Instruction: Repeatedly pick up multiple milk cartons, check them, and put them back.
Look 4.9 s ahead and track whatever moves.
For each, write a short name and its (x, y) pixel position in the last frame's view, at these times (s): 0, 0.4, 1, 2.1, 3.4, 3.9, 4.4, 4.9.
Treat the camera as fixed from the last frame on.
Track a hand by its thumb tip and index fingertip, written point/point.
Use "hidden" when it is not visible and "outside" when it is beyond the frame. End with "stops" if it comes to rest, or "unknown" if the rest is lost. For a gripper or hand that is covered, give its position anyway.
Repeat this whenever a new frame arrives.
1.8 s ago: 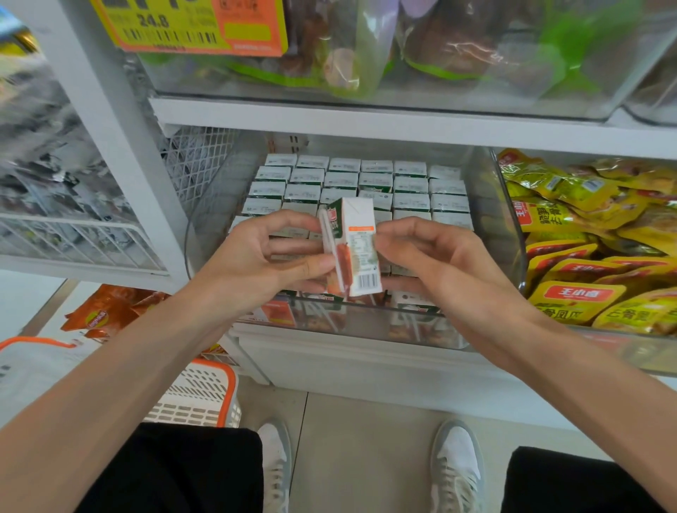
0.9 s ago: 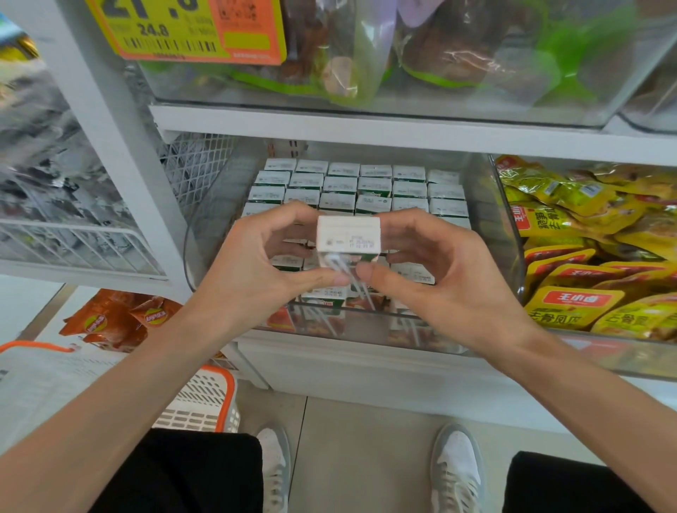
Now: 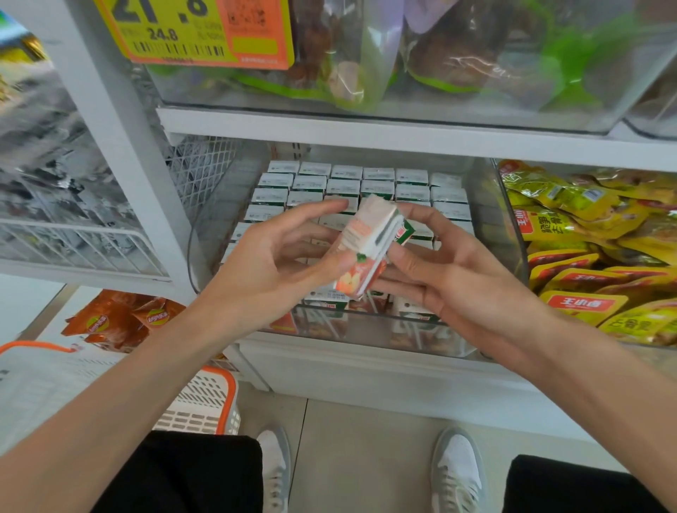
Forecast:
apple juice carton with straw: (369, 246) (370, 251) (373, 292) (378, 312) stops
apple juice carton with straw: (416, 314) (416, 314) (416, 314) (447, 282) (366, 272) (347, 262) (364, 251) (351, 259)
left hand: (347, 257)/(351, 204) (352, 275)/(356, 228) (366, 307)/(376, 271) (387, 287)/(391, 257) (353, 256)/(379, 240) (330, 261)/(337, 224) (329, 256)/(335, 218) (338, 255)/(347, 228)
right hand: (388, 251)/(382, 217) (382, 267)/(392, 224) (385, 307)/(380, 278) (429, 256)/(426, 239) (359, 267)/(348, 254) (366, 256)/(368, 242) (387, 248)/(386, 241) (364, 277)/(367, 251)

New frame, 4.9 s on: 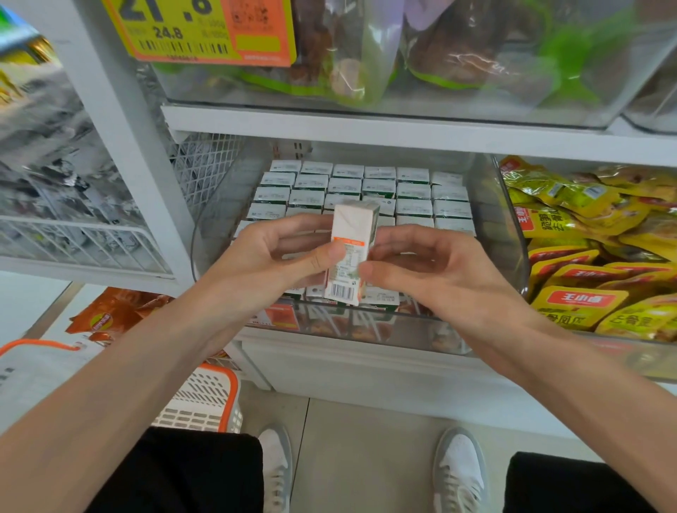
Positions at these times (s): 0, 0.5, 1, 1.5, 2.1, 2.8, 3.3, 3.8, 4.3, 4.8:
apple juice carton with straw: (351, 253) (354, 256) (359, 245) (365, 254) (370, 252) (436, 271) (422, 300) stops
apple juice carton with straw: (475, 306) (475, 306) (475, 306) (475, 306) (475, 306) (475, 306) (475, 306) (475, 306) (477, 305) (488, 297)
left hand: (339, 250)/(348, 224) (341, 258)/(348, 230) (350, 278)/(336, 228) (336, 235)/(338, 190) (351, 247)/(359, 202) (383, 276)/(387, 226) (398, 285)/(404, 251) (434, 303)/(443, 277) (399, 273)/(415, 254) (427, 309)/(437, 251)
right hand: (365, 272)/(367, 247) (360, 260)/(358, 246) (370, 276)/(367, 231) (383, 231)/(378, 204) (387, 236)/(387, 215) (440, 265)/(441, 236) (418, 300)/(406, 271) (453, 310)/(438, 279) (450, 311)/(453, 290) (468, 255)/(461, 242)

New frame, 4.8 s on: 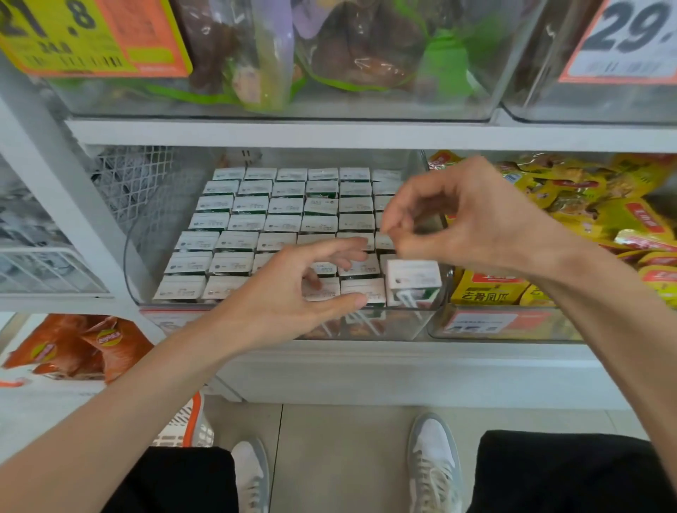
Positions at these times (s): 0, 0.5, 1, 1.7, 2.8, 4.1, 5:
apple juice carton with straw: (413, 282) (412, 279) (311, 249) (289, 250) (299, 267) (301, 264) (320, 263)
left hand: (363, 300)/(370, 244) (373, 311)/(382, 261) (320, 265)/(322, 232) (262, 248)/(282, 227) (290, 266)/(304, 243) (293, 285)/(288, 238) (281, 251)/(303, 218)
right hand: (392, 245)/(384, 233) (398, 299)/(365, 272) (318, 243)/(324, 198) (311, 238)/(311, 236) (316, 271)/(306, 249) (311, 281)/(311, 254) (339, 237)/(324, 247)

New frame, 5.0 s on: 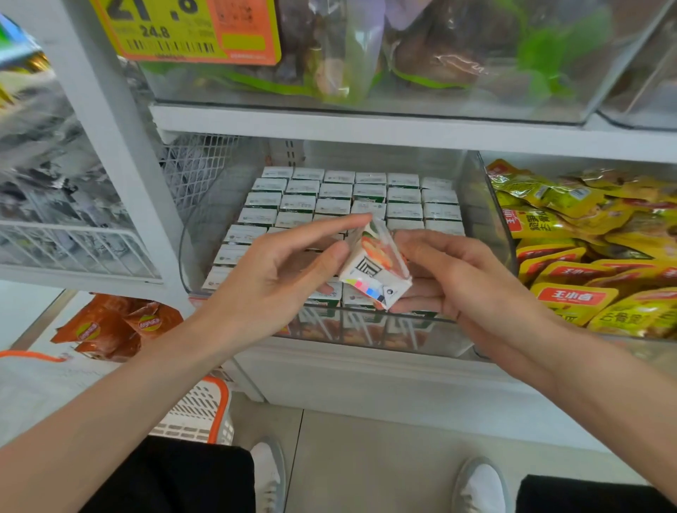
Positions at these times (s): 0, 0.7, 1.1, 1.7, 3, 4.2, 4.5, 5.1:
apple juice carton with straw: (374, 265) (379, 258) (448, 248) (482, 280) (456, 311) stops
orange juice carton with straw: hidden hidden hidden hidden (449, 277) (359, 261) (334, 253) (352, 259)
left hand: (340, 249)/(362, 218) (371, 275)/(369, 235) (424, 287)/(414, 230) (415, 302)/(419, 273) (445, 285)/(432, 264) (337, 247)/(356, 227) (305, 243)/(323, 232) (345, 261)/(360, 232)
right hand: (396, 240)/(379, 249) (389, 252)/(385, 209) (437, 247)/(437, 205) (471, 292)/(459, 253) (471, 258)/(446, 257) (374, 231)/(384, 211) (358, 254)/(363, 245) (359, 265)/(341, 255)

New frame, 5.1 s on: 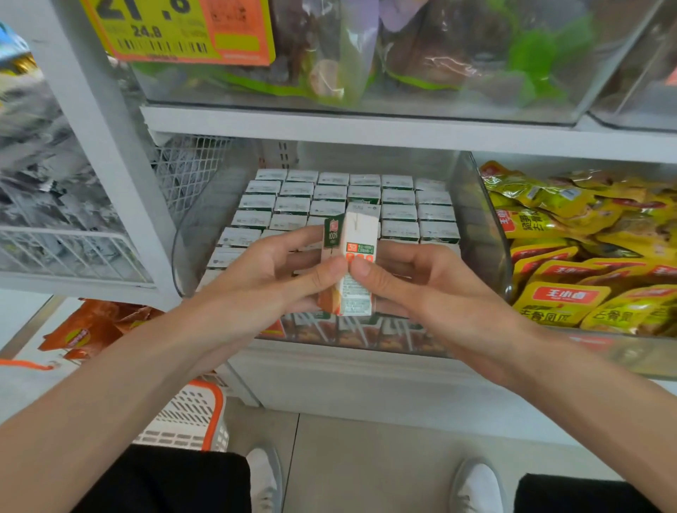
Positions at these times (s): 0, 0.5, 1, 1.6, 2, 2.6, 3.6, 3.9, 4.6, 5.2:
orange juice carton with straw: (349, 261) (350, 253) (351, 253) (356, 257) (350, 251) (363, 245) (408, 244) (453, 243) (448, 266) hidden
left hand: (343, 263)/(357, 234) (328, 263)/(327, 218) (329, 259)/(345, 236) (335, 257)/(335, 238) (346, 280)/(344, 242) (334, 235)/(341, 195) (388, 277)/(381, 221) (373, 270)/(379, 228) (372, 272)/(386, 244) (346, 262)/(359, 236)
right hand: (357, 267)/(338, 257) (370, 258)/(369, 245) (369, 260)/(376, 251) (374, 270)/(369, 248) (367, 287)/(364, 251) (387, 237)/(388, 197) (397, 246)/(388, 204) (442, 240)/(431, 203) (434, 278)/(419, 243) (398, 281)/(399, 261)

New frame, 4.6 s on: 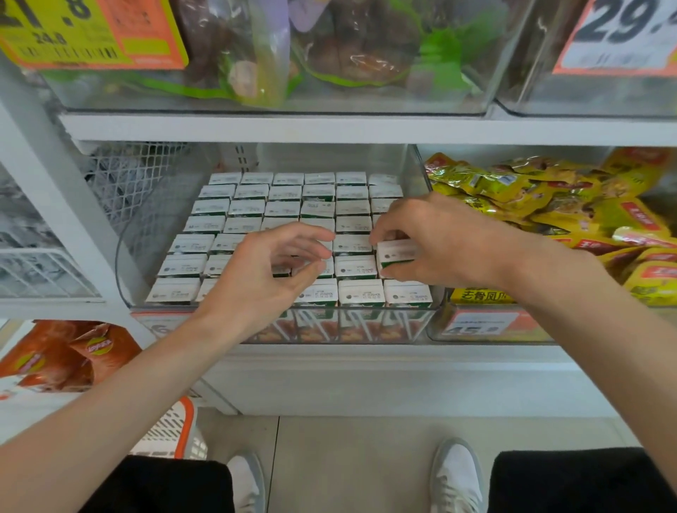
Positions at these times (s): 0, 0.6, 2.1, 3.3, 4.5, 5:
apple juice carton with straw: (355, 267) (355, 267) (275, 247) (285, 244) (293, 243) (302, 234)
left hand: (322, 266)/(334, 239) (296, 259)/(306, 232) (248, 247)/(274, 230) (278, 246)/(292, 232) (290, 255)/(278, 216) (301, 263)/(286, 218)
right hand: (383, 267)/(369, 236) (350, 274)/(352, 254) (308, 238)/(304, 235) (301, 248)/(305, 227) (311, 246)/(299, 225) (320, 257)/(316, 214)

